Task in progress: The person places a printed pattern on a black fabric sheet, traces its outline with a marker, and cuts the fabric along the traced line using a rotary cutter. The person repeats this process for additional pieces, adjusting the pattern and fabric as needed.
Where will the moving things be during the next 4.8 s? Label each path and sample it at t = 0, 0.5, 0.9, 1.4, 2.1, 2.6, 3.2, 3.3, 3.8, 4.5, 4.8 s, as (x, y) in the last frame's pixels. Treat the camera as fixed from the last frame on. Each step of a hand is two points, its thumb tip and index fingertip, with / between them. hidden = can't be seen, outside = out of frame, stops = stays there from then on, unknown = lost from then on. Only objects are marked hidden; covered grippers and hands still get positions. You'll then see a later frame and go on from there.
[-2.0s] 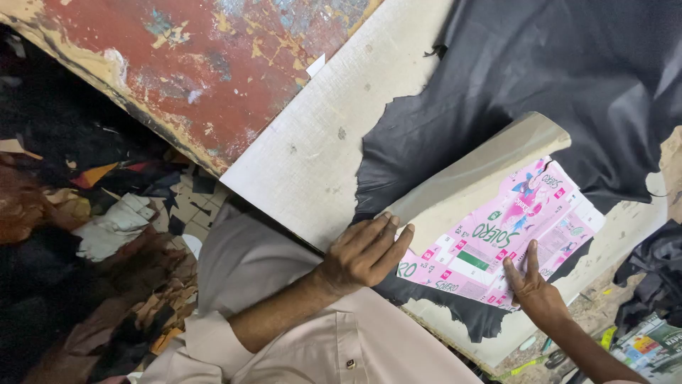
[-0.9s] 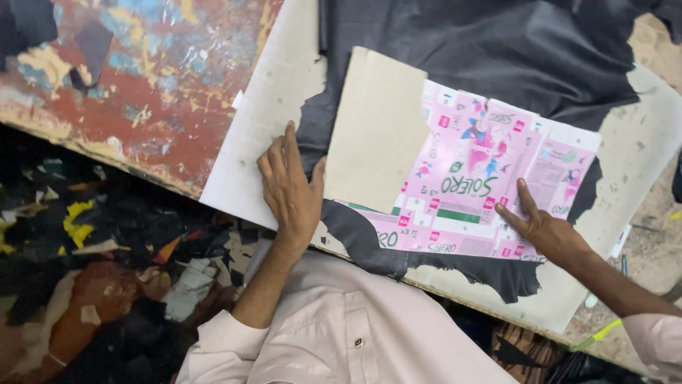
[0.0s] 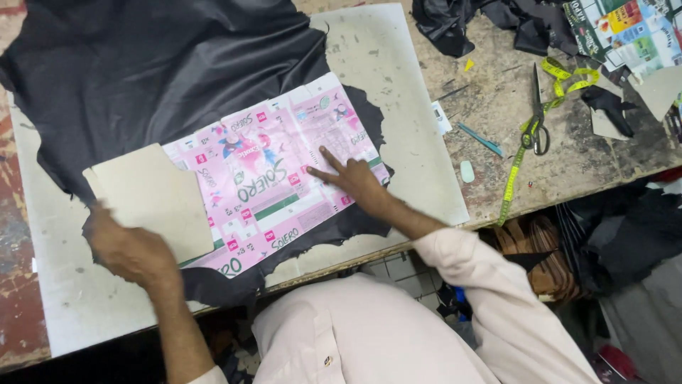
pink printed cardboard pattern with beige flap: (239, 179) (220, 161) (226, 161) (220, 160) stops
large black leather hide: (186, 80) (176, 52) (183, 48) (174, 56) (164, 57) (168, 74) stops
pale green tailor's chalk: (467, 171) (467, 171) (467, 171) (467, 171) (467, 171) (428, 169) (372, 166) (295, 211) (180, 273) (307, 201) (412, 151)
left hand: (121, 230)/(104, 208) (360, 148)/(347, 121) (363, 144)/(341, 109) (358, 138)/(335, 107) (366, 147)/(342, 107) (372, 165)/(341, 107) (218, 214)/(236, 188) (211, 228)/(234, 194) (199, 237)/(241, 196) (226, 202)/(275, 183) (235, 194)/(282, 178)
right hand: (350, 175)/(308, 168) (378, 157)/(390, 148) (382, 159)/(388, 158) (379, 158)/(386, 157) (382, 160)/(388, 160) (435, 155)/(445, 143) (378, 169)/(378, 161) (312, 211)/(302, 201) (219, 262)/(193, 260) (329, 196)/(309, 192) (417, 152)/(412, 143)

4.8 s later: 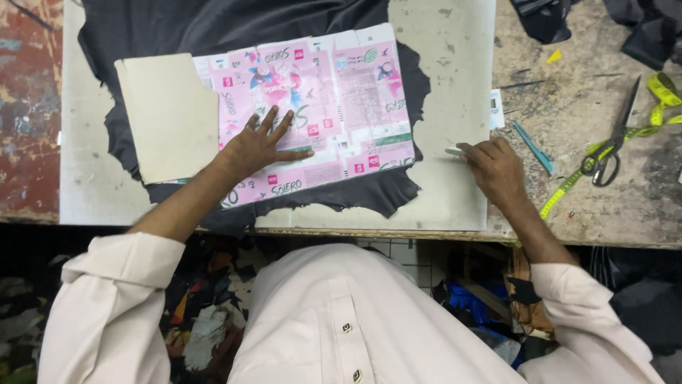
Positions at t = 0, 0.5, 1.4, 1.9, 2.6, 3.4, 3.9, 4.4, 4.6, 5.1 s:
pale green tailor's chalk: (455, 151) (406, 118) (441, 194) (315, 203) (187, 208) (79, 189) (167, 205) (395, 159) (397, 161) (404, 165)
left hand: (262, 152)/(311, 147) (390, 155)/(382, 96) (393, 157)/(385, 89) (172, 145)/(177, 127) (130, 160)/(155, 140) (130, 160)/(153, 142) (129, 154)/(156, 141) (119, 161)/(137, 143) (110, 161)/(128, 139) (87, 142)/(84, 99)
right hand: (463, 155)/(460, 143) (402, 127)/(407, 104) (437, 204)/(444, 187) (321, 208)/(324, 193) (197, 217)/(195, 197) (112, 190)/(86, 183) (182, 208)/(180, 192) (402, 155)/(414, 153) (388, 157)/(418, 145) (75, 136)/(76, 92)

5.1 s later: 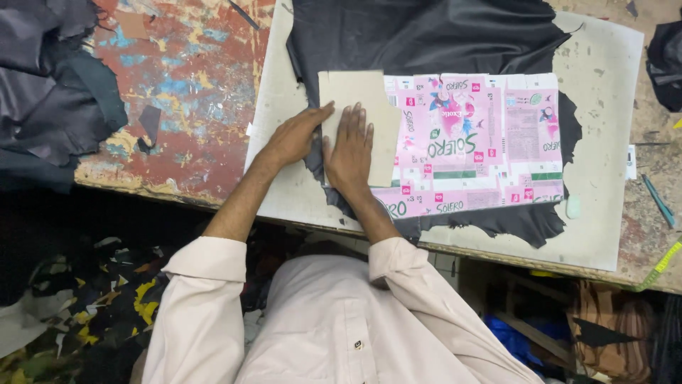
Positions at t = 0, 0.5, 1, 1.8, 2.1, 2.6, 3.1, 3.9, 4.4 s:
pink printed cardboard pattern with beige flap: (439, 139) (439, 139) (439, 139) (439, 139) (439, 139) (439, 139) (425, 138) (667, 28) (630, 57)
left hand: (316, 143)/(333, 108) (334, 134)/(336, 100) (351, 150)/(351, 120) (356, 151)/(357, 120) (358, 152)/(359, 122) (349, 151)/(350, 121) (338, 147)/(311, 124) (551, 20)/outside (364, 88)/(353, 58)
right hand: (327, 137)/(353, 103) (352, 129)/(381, 101) (394, 126)/(424, 99) (537, 117)/(571, 91) (522, 124)/(548, 97) (575, 106)/(575, 81) (586, 245)/(588, 218) (604, 239)/(625, 223) (632, 218)/(642, 206)

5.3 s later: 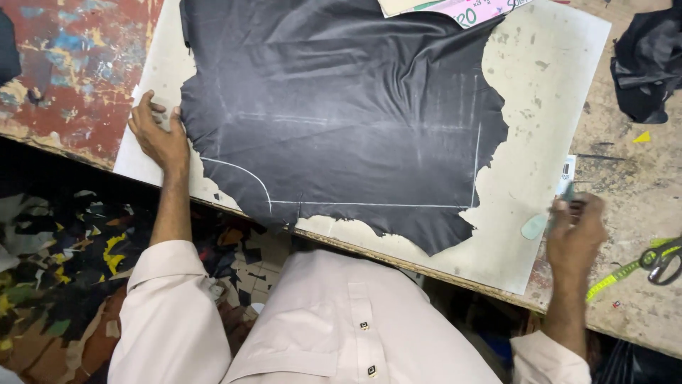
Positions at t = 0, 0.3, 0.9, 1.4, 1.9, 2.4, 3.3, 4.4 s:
pink printed cardboard pattern with beige flap: (453, 7) (453, 7) (453, 7) (453, 7) (453, 7) (453, 7) outside (350, 99)
teal cutting knife: (566, 197) (396, 223) (377, 214) (445, 209) (531, 215) (527, 220) stops
left hand: (177, 114)/(152, 93) (177, 112)/(148, 91) (173, 108)/(149, 89) (169, 101)/(133, 81) (423, 221)/(440, 172) (424, 101)/(426, 83) outside (231, 120)/(211, 106)
right hand: (562, 200)/(572, 199) (397, 228)/(399, 198) (392, 219)/(378, 183) (437, 200)/(444, 183) (498, 212)/(514, 193) (539, 111)/(544, 93) (612, 19)/(611, 19) (479, 171)/(493, 160)

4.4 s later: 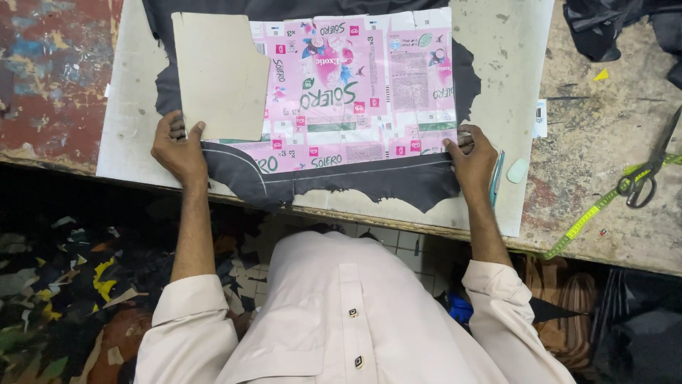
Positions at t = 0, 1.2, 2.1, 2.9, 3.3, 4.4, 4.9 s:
right hand: (447, 142)/(458, 130) (451, 131)/(461, 117) (450, 135)/(460, 123) (447, 137)/(456, 132) (453, 140)/(461, 136) (460, 144)/(465, 135) (462, 146)/(469, 137)

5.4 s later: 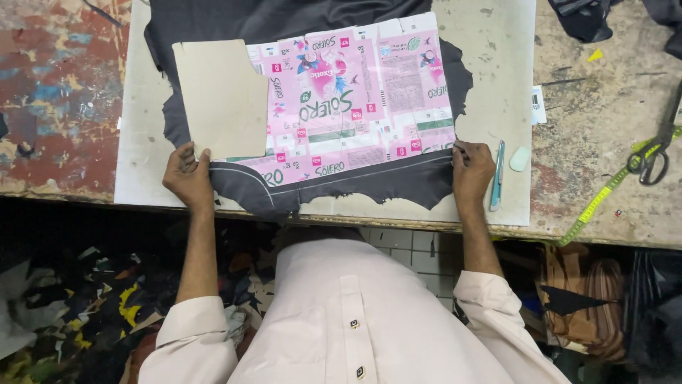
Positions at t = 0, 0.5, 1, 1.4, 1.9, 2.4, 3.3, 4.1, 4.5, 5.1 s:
teal cutting knife: (498, 175) (502, 169) (507, 163) (277, 194) (270, 192) (342, 183) (418, 199) (443, 198) (454, 197) (498, 49)
long black leather strip: hidden hidden hidden hidden hidden hidden (360, 195) (370, 226) hidden hidden
small black leather scrap: hidden hidden hidden hidden hidden hidden hidden hidden (447, 83) (433, 62)
left hand: (207, 151)/(193, 144) (203, 156)/(210, 147) (271, 169)/(225, 124) (270, 175)/(234, 116) (272, 178)/(234, 117) (269, 183)/(237, 120) (324, 148)/(320, 102) (430, 155)/(430, 95) (434, 154)/(430, 88) (432, 148)/(423, 87)
right hand: (455, 150)/(459, 142) (469, 156)/(483, 143) (494, 173)/(499, 165) (280, 200)/(259, 190) (269, 198)/(254, 189) (354, 187)/(337, 177) (444, 195)/(436, 185) (439, 109)/(441, 98) (457, 203)/(458, 185) (502, 66)/(506, 56)

